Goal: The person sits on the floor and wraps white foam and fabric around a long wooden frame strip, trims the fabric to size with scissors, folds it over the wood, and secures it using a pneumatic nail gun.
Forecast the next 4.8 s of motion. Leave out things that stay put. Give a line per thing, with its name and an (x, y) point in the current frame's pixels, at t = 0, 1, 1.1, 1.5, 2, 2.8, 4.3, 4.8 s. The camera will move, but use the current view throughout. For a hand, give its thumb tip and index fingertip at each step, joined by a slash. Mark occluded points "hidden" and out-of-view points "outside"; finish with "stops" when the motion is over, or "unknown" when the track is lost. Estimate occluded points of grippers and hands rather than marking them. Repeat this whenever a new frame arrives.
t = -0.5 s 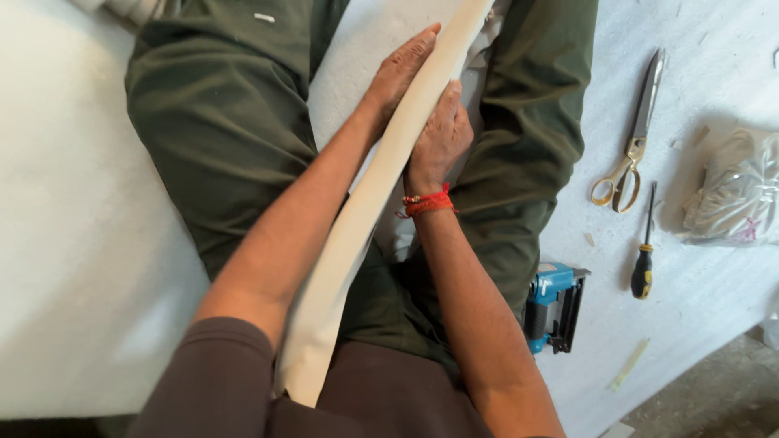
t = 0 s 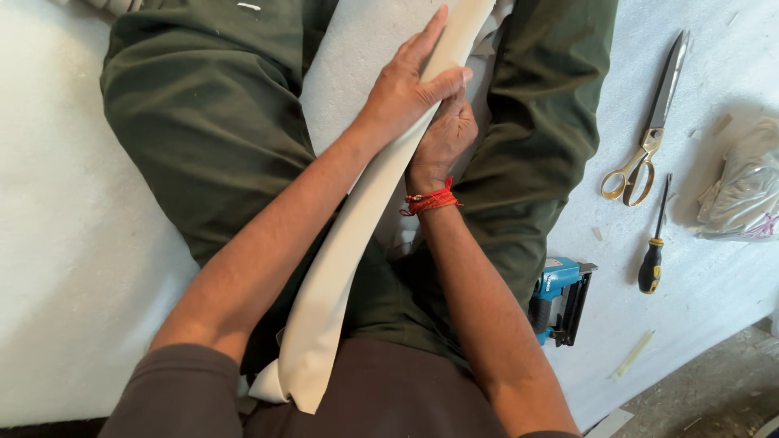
wooden strip wrapped in cream fabric: (375, 195) (370, 199) (370, 200) (363, 224) (357, 233) (373, 188) (464, 253) (460, 270)
blue pneumatic nail gun: (560, 296) (560, 296) (560, 296) (560, 296) (560, 296) (560, 296) (553, 296) (641, 319)
left hand: (485, 70)/outside (445, 92)/(458, 33) (449, 81)/(455, 27) (429, 199)/(369, 115) (473, 184)/(409, 67) outside (505, 219)/(542, 156) (515, 239)/(550, 172)
right hand: (468, 77)/(431, 94) (475, 53)/(431, 88) (472, 51)/(433, 93) (468, 60)/(427, 95) (462, 67)/(423, 103) (462, 70)/(423, 97) (517, 318)/(558, 307) (613, 331)/(615, 326)

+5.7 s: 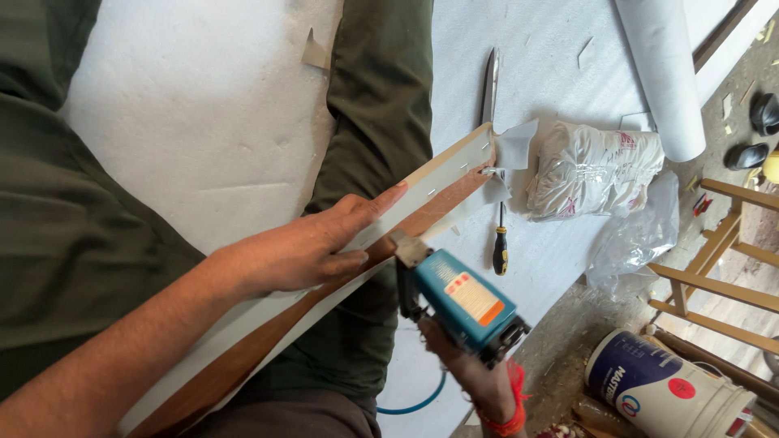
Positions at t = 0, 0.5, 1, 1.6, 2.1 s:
wooden strip wrapped in cream fabric: (326, 290) (329, 289) (327, 286) (349, 258) (322, 269)
blue pneumatic nail gun: (453, 299) (460, 295) (508, 308) (413, 289) (404, 290)
left hand: (372, 260)/(407, 179) (371, 264)/(403, 184) (367, 261)/(403, 184) (382, 203)/(392, 163) (382, 206)/(387, 167)
right hand: (422, 326)/(427, 327) (436, 319)/(438, 307) (462, 321)/(467, 321) (396, 309)/(429, 279) (409, 274)/(424, 243)

